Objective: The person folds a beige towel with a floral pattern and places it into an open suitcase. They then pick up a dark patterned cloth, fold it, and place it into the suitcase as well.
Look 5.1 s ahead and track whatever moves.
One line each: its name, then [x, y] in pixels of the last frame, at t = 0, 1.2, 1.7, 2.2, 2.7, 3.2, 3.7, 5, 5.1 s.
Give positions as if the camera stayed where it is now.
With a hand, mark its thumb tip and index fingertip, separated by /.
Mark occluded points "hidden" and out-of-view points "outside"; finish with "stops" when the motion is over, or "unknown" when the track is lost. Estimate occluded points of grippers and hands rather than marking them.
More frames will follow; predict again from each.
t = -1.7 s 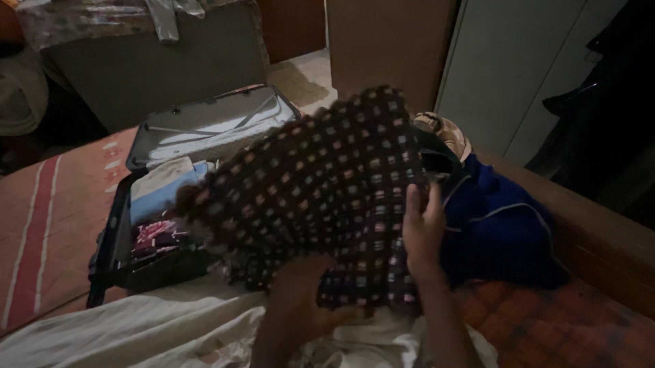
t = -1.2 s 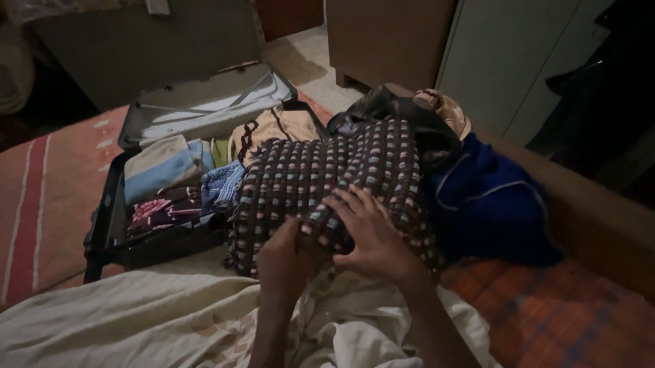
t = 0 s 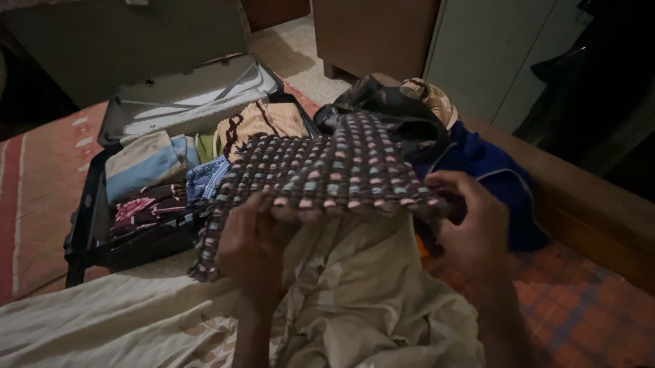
dark woven cloth with pastel squares and fringe: [322, 179] [356, 165] [318, 187] [317, 193] [323, 209] [309, 227] [293, 194] outside outside
left hand: [259, 208]/[262, 192] [254, 185]/[251, 188] [300, 199]/[305, 204] [332, 223]/[327, 176] [306, 203]/[285, 186] [240, 181]/[240, 163] [154, 107]/[133, 98] unknown
right hand: [425, 203]/[433, 178] [476, 174]/[473, 172] [342, 222]/[343, 193] [360, 225]/[350, 201] [358, 215]/[356, 185] [334, 179]/[321, 153] [414, 92]/[412, 74] unknown

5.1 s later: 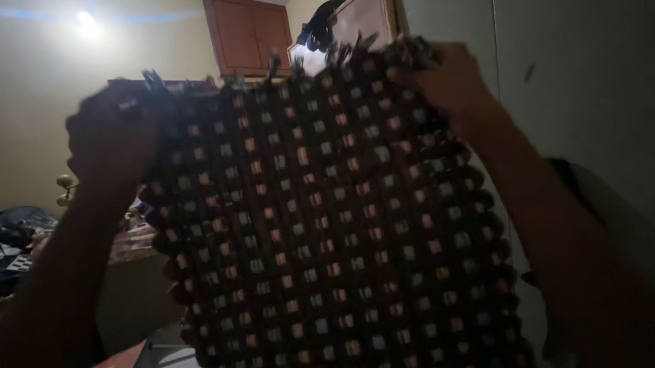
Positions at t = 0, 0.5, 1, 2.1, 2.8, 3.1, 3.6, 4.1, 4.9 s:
dark woven cloth with pastel squares and fringe: [333, 250] [300, 304] outside outside outside outside outside outside outside
left hand: [161, 93]/[153, 96] [192, 189]/[190, 170] [229, 358]/[223, 349] outside outside outside outside outside outside
right hand: [393, 77]/[406, 70] [374, 164]/[375, 154] [410, 307]/[400, 294] outside outside outside outside outside outside

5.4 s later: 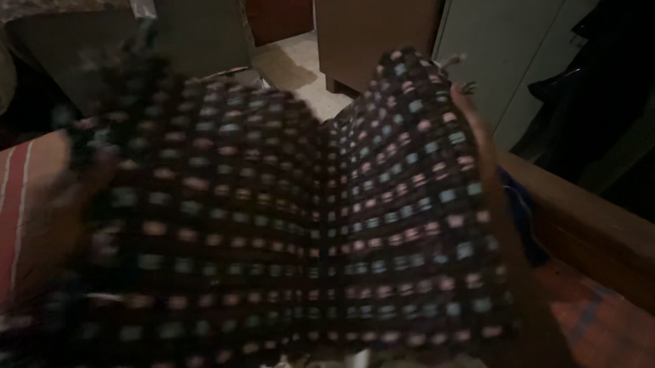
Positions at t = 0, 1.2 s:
dark woven cloth with pastel squares and fringe: [307, 220] [276, 260]
left hand: [197, 196]/[202, 198] [375, 243]/[358, 215]
right hand: [459, 89]/[431, 99] [408, 232]/[405, 206]

